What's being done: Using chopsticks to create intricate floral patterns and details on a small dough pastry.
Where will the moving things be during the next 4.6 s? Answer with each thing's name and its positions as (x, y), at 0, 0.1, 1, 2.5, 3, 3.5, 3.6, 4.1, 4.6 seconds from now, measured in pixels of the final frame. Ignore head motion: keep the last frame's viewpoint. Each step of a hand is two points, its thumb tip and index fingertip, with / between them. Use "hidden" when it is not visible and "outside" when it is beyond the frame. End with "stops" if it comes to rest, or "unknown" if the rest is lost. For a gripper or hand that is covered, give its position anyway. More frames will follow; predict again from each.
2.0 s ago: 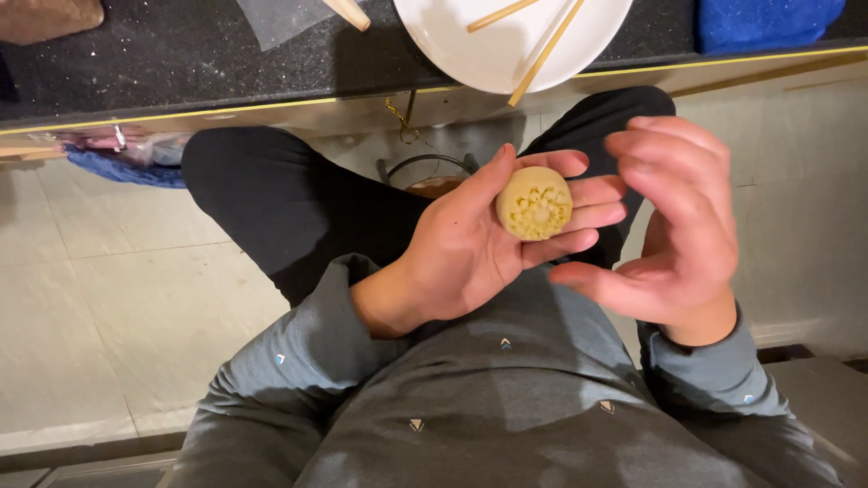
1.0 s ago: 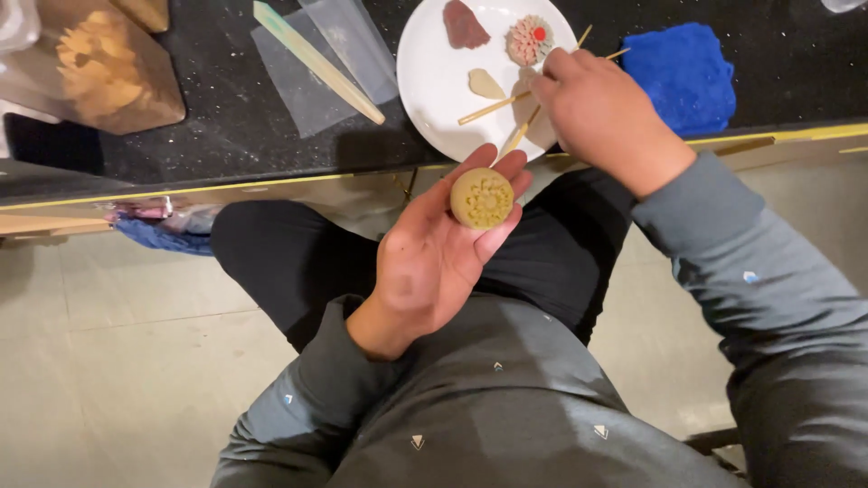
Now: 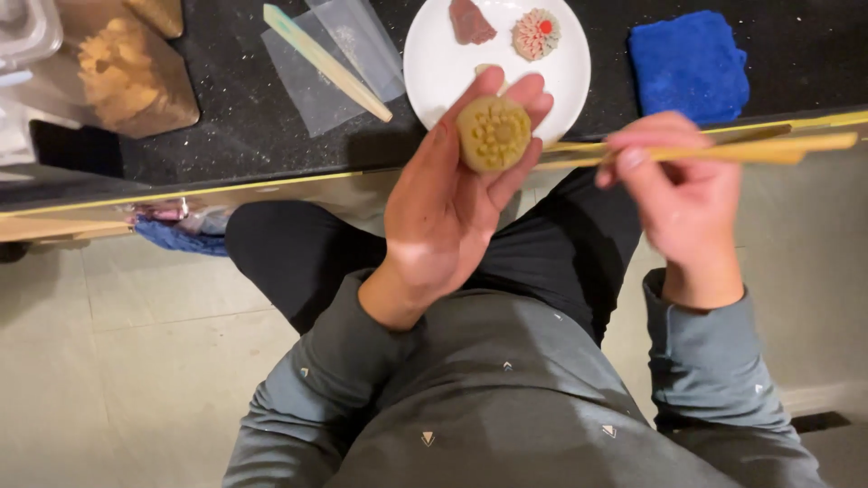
yellow flower-patterned dough pastry: (494, 133) (507, 108) (540, 138) (460, 149) (467, 164) (530, 207) (538, 220) (522, 217) (516, 215)
pair of pointed wooden chopsticks: (692, 152) (678, 192) (612, 157) (630, 99) (660, 106) (711, 265) (720, 295) (698, 311) (685, 302)
left hand: (449, 129)/(493, 76) (463, 97)/(507, 53) (496, 119)/(546, 75) (426, 139)/(461, 104) (437, 141)/(478, 121) (487, 169)/(556, 154) (489, 180)/(566, 169) (488, 186)/(549, 153) (480, 186)/(540, 158)
right hand: (622, 147)/(609, 145) (596, 185)/(579, 179) (546, 156)/(545, 138) (585, 85)/(578, 115) (603, 78)/(599, 94) (715, 256)/(726, 274) (820, 317)/(784, 306) (769, 338)/(736, 308) (749, 328)/(721, 305)

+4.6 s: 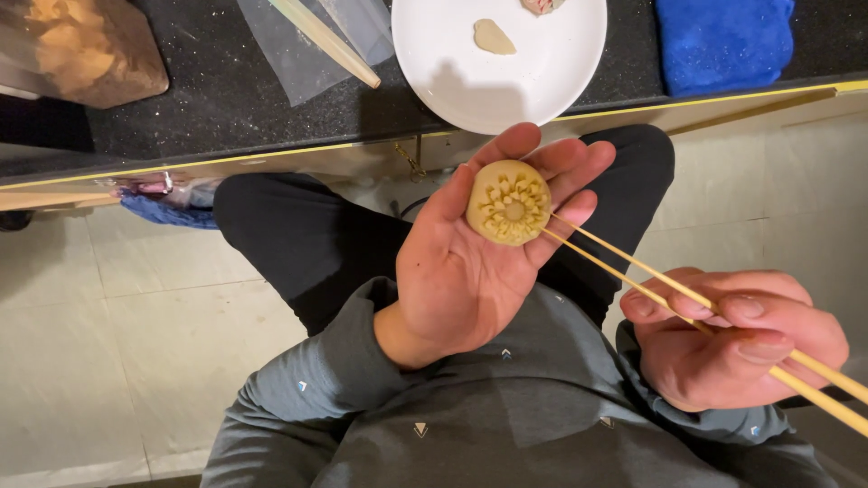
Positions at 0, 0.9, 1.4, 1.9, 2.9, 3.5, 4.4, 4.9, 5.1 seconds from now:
yellow flower-patterned dough pastry: (509, 202) (507, 202) (503, 200) (486, 189) (486, 160) (502, 183) (497, 202) (499, 211) (500, 214)
pair of pointed wooden chopsticks: (697, 306) (691, 303) (686, 303) (703, 287) (771, 137) (818, 179) (701, 260) (701, 272) (699, 275)
left hand: (468, 168)/(538, 136) (468, 168)/(533, 137) (462, 167)/(527, 137) (435, 148)/(506, 137) (453, 130)/(504, 111) (474, 134)/(522, 129) (467, 147)/(527, 158) (466, 158)/(523, 172) (468, 162)/(524, 176)
right hand: (770, 340)/(739, 308) (760, 337)/(728, 304) (755, 336)/(723, 306) (783, 296)/(736, 275) (775, 114)/(763, 119) outside/(827, 166) (774, 249)/(733, 245) (773, 269)/(731, 258) (768, 272)/(727, 261)

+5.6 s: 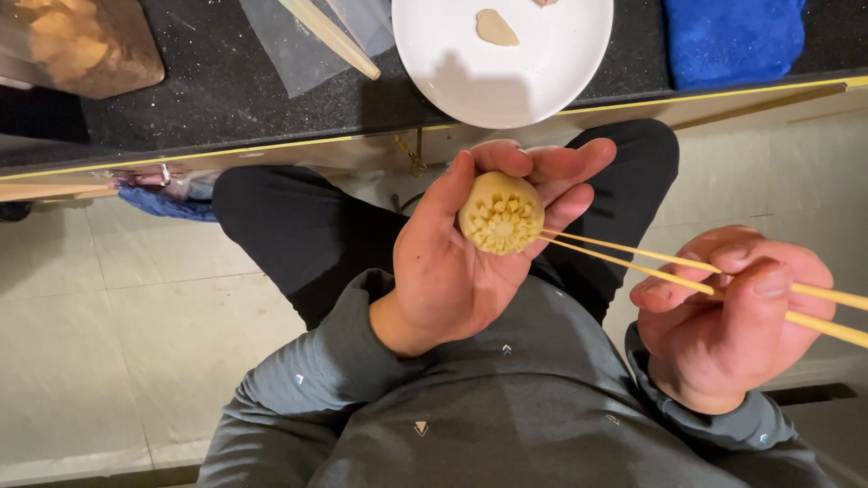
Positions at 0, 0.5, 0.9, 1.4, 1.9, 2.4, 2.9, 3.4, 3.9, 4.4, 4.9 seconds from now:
pair of pointed wooden chopsticks: (700, 274) (699, 272) (699, 271) (700, 271) (700, 272) (700, 278) (700, 279) (702, 278) (702, 278) (711, 275) (742, 263)
left hand: (471, 157)/(528, 176) (471, 158)/(524, 179) (472, 160)/(524, 184) (472, 164)/(526, 188) (475, 164)/(529, 188) (475, 164)/(529, 188) (475, 162)/(529, 186) (471, 160)/(525, 184) (470, 158)/(524, 183) (471, 155)/(532, 178) (469, 135)/(562, 144)
right hand: (771, 270)/(726, 260) (766, 261)/(714, 258) (758, 253)/(672, 288) (755, 257)/(717, 250) (746, 259)/(718, 259) (741, 264)/(708, 268) (745, 264)/(711, 267) (753, 264)/(716, 269) (754, 266)/(720, 271) (771, 260)/(721, 271) (836, 264)/(780, 251)

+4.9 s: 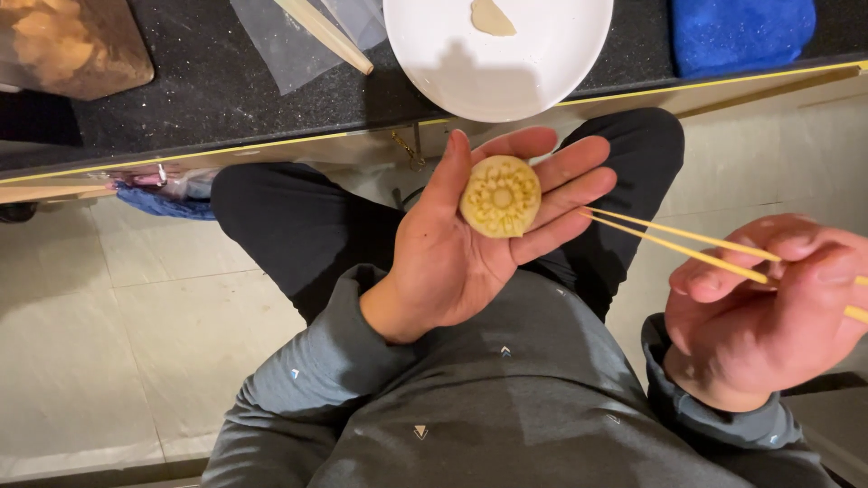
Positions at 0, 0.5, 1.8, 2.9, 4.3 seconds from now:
pair of pointed wooden chopsticks: (746, 260) (714, 288) (709, 289) (699, 278) (696, 267)
left hand: (459, 133)/(556, 140) (479, 143)/(566, 155) (471, 148)/(556, 156) (472, 149)/(539, 163) (471, 154)/(537, 169)
right hand: (846, 262)/(787, 247) (801, 303)/(761, 280) (793, 303)/(757, 283) (773, 282)/(724, 269) (748, 254)/(711, 250)

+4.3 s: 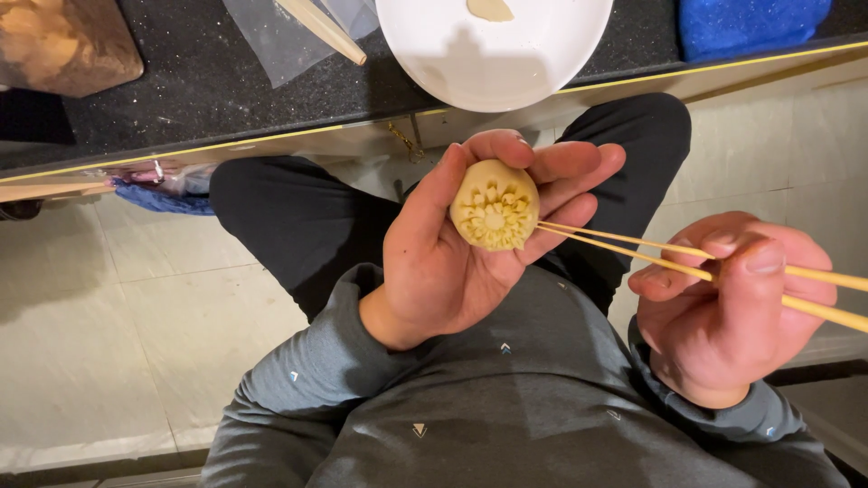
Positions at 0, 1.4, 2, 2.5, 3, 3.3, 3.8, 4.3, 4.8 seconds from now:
yellow flower-patterned dough pastry: (495, 205) (490, 182) (504, 194) (506, 197) (505, 198) (503, 197) stops
pair of pointed wooden chopsticks: (700, 263) (722, 256) (721, 281) (708, 289) (701, 287) (700, 287) (709, 275) (699, 274) (696, 271)
left hand: (463, 150)/(531, 165) (444, 130)/(516, 120) (464, 134)/(556, 141) (468, 137)/(555, 146) (468, 139)/(548, 149) (466, 142)/(542, 143) (464, 142)/(536, 148) stops
right hand: (755, 249)/(716, 245) (802, 248)/(764, 231) (815, 295)/(766, 276) (800, 317)/(760, 282) (776, 307)/(746, 277) (775, 309)/(749, 280) (790, 272)/(744, 260) (775, 274)/(738, 265) (766, 272)/(728, 254)

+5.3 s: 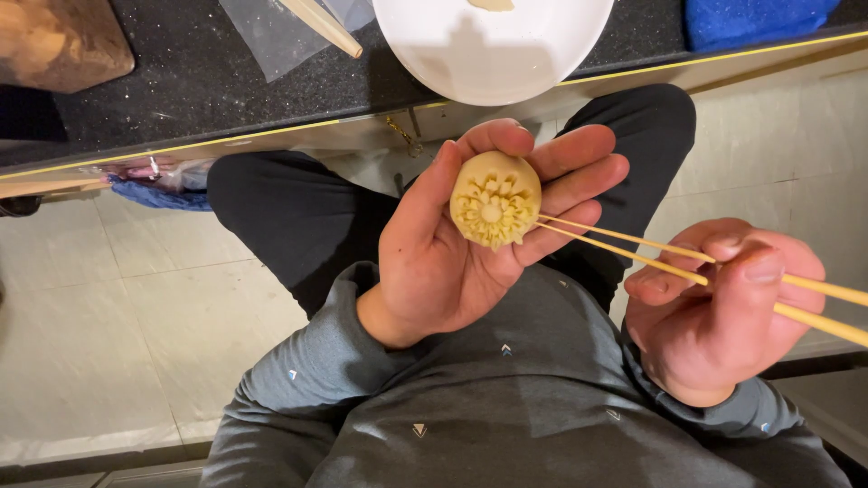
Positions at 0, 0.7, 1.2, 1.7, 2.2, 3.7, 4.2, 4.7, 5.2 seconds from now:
yellow flower-patterned dough pastry: (495, 199) (500, 201) (501, 199) (498, 193) (513, 180) (519, 194) stops
pair of pointed wooden chopsticks: (698, 267) (703, 263) (708, 265) (722, 265) (749, 244) (723, 279) (731, 268) (721, 264) (720, 262)
left hand: (457, 147)/(530, 149) (463, 148)/(537, 155) (462, 148)/(538, 151) (464, 142)/(534, 145) (469, 141)/(557, 105) (484, 150)/(570, 122) (478, 145)/(563, 120) stops
right hand: (764, 257)/(722, 242) (762, 247)/(719, 244) (771, 248)/(709, 254) (794, 260)/(755, 259) (846, 241)/(793, 233) (809, 288)/(769, 266) (818, 266)/(768, 253) (799, 261)/(750, 243) (793, 255)/(747, 242)

